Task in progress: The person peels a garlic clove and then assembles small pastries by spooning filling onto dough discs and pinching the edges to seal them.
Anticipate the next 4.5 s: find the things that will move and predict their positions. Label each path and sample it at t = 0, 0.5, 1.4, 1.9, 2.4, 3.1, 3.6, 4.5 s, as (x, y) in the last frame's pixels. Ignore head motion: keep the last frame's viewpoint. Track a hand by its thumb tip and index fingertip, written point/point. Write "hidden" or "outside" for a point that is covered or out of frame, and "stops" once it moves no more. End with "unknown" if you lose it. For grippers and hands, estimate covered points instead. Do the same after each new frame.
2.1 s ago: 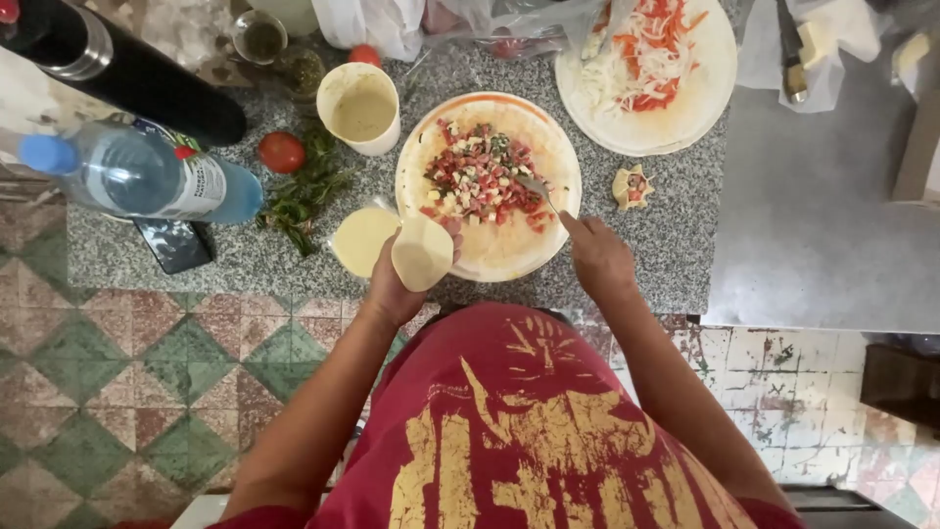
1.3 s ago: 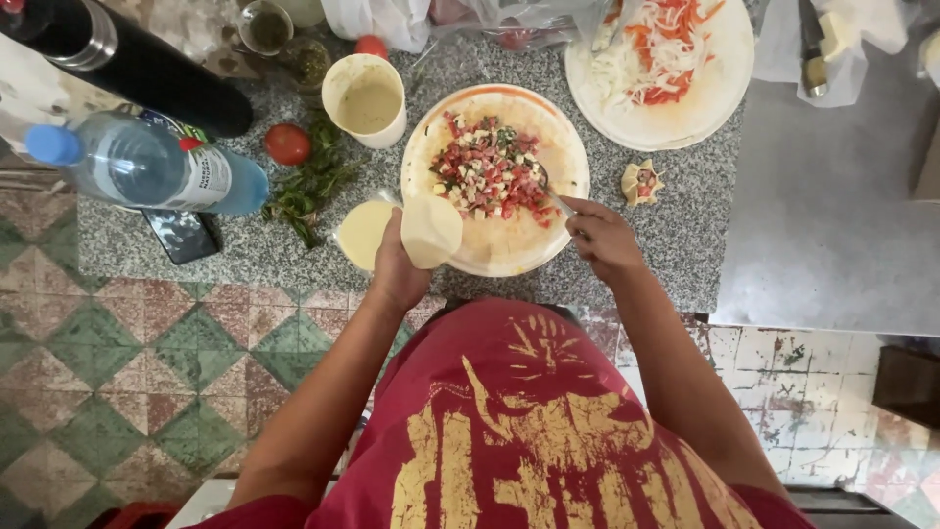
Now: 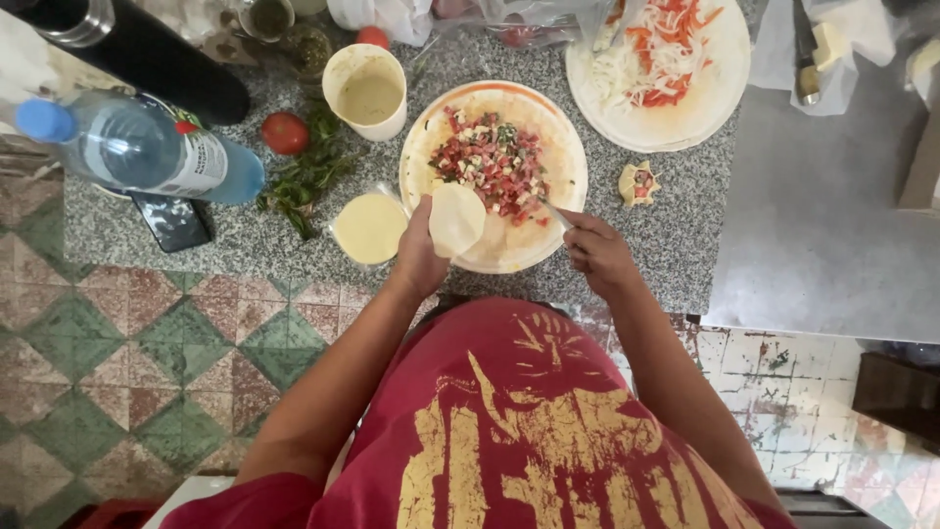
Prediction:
metal spoon: (555, 213) (533, 196) (549, 189) (569, 214) (583, 205) (578, 237) (547, 223) (539, 200)
dough disc with filling (small pastry): (455, 219) (494, 183) (521, 170) (476, 170) (453, 193) (445, 198) (444, 198) (480, 181)
left hand: (421, 194)/(451, 192) (466, 161)/(492, 162) (481, 145)/(512, 144) (441, 146)/(474, 141) (416, 179)/(444, 175) (410, 172)/(444, 167) (409, 175)/(443, 170) (447, 156)/(485, 154)
right hand: (568, 241)/(557, 214) (556, 227)/(542, 201) (573, 221)/(560, 191) (598, 243)/(587, 224) (599, 234)/(590, 216) (591, 268)/(585, 250) (564, 248)/(556, 229) (566, 239)/(549, 215)

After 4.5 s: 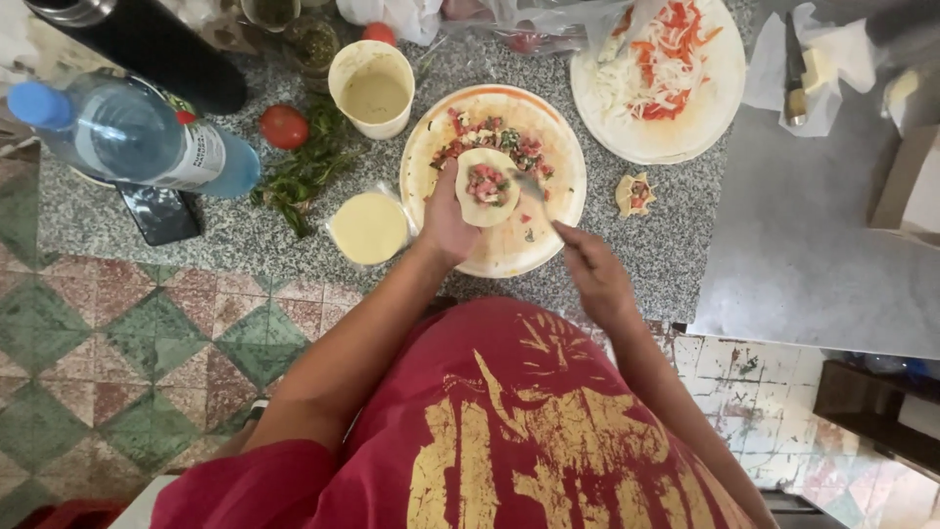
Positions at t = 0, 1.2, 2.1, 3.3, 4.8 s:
metal spoon: (545, 209) (574, 198) (538, 203) (541, 179) (543, 197)
dough disc with filling (small pastry): (486, 187) (456, 201) (482, 188) (408, 214) (412, 213)
left hand: (454, 159)/(491, 159) (406, 190)/(433, 190) (448, 162)/(484, 158) (365, 199)/(402, 183) (366, 195)/(409, 181)
right hand: (571, 248)/(554, 224) (592, 216)/(587, 198) (567, 242)/(558, 219) (560, 208)/(545, 194) (557, 218)/(554, 204)

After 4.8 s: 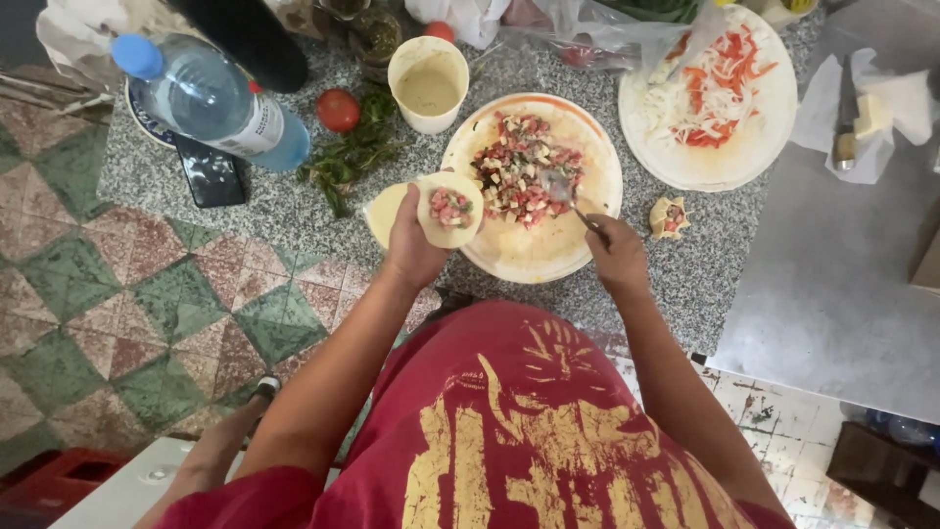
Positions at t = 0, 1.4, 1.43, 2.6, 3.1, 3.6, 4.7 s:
dough disc with filling (small pastry): (449, 209) (661, 301) (663, 301) (652, 306) (642, 303) stops
left hand: (408, 185)/(450, 178) (648, 294)/(653, 273) (647, 295)/(656, 276) (640, 290)/(652, 276) (614, 311)/(604, 311) (621, 309)/(638, 303) (636, 327)/(642, 317)
right hand: (589, 232)/(588, 218) (681, 312)/(685, 296) (682, 311)/(683, 294) (662, 332)/(677, 311) (667, 290)/(666, 283) (665, 318)/(658, 302) (665, 294)/(652, 287)

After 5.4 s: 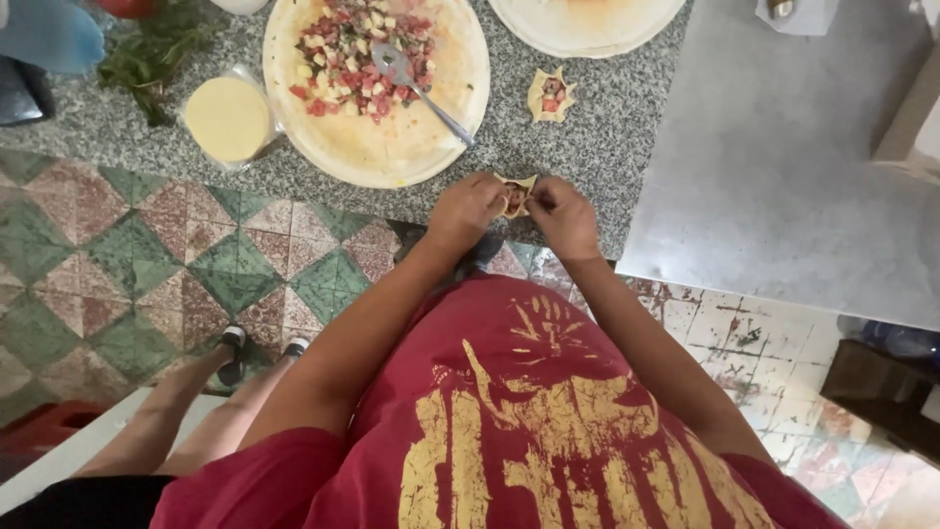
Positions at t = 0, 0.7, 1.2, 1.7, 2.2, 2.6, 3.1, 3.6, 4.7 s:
metal spoon: (421, 96) (421, 96) (421, 96) (421, 96) (421, 96) (421, 96) (412, 88) (425, 4) (529, 193)
dough disc with filling (small pastry): (514, 197) (512, 201) (504, 193) (501, 195) (503, 195) (499, 193) (487, 193) stops
left hand: (506, 196)/(507, 188) (497, 197)/(507, 183) (489, 192)/(493, 182) (483, 193)/(491, 180) (512, 174)/(510, 172) (504, 166)/(504, 159) (397, 211)/(405, 201) (329, 186)/(339, 176) (375, 187)/(387, 184)
right hand: (528, 201)/(531, 195) (543, 211)/(540, 197) (520, 196)/(517, 188) (517, 196)/(523, 185) (521, 196)/(528, 181) (522, 195)/(526, 181) (443, 125)/(445, 99) (470, 23)/(448, 13) (565, 212)/(556, 195)

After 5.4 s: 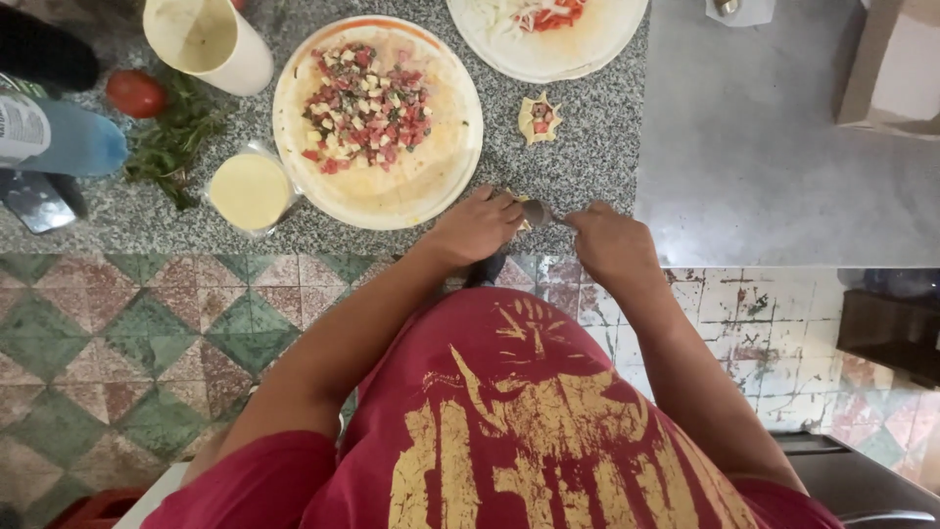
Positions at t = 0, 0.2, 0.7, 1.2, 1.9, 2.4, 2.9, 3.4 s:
metal spoon: (558, 219) (584, 215) (532, 165) (422, 61) (411, 49) stops
dough disc with filling (small pastry): (520, 215) (515, 214) (509, 214) (509, 214) (511, 213) (553, 183) (591, 113) (593, 110)
left hand: (512, 230)/(517, 222) (506, 223)/(524, 211) (427, 242)/(442, 224) (331, 244)/(339, 219) (489, 213)/(490, 205) (543, 180)/(534, 176) (577, 104)/(572, 105) (567, 117)/(560, 119)
right hand: (582, 230)/(566, 224) (610, 228)/(593, 219) (557, 195)/(546, 166) (453, 91)/(442, 63) (528, 222)/(529, 206) (564, 184)/(567, 178) (604, 110)/(606, 105) (609, 126)/(610, 119)

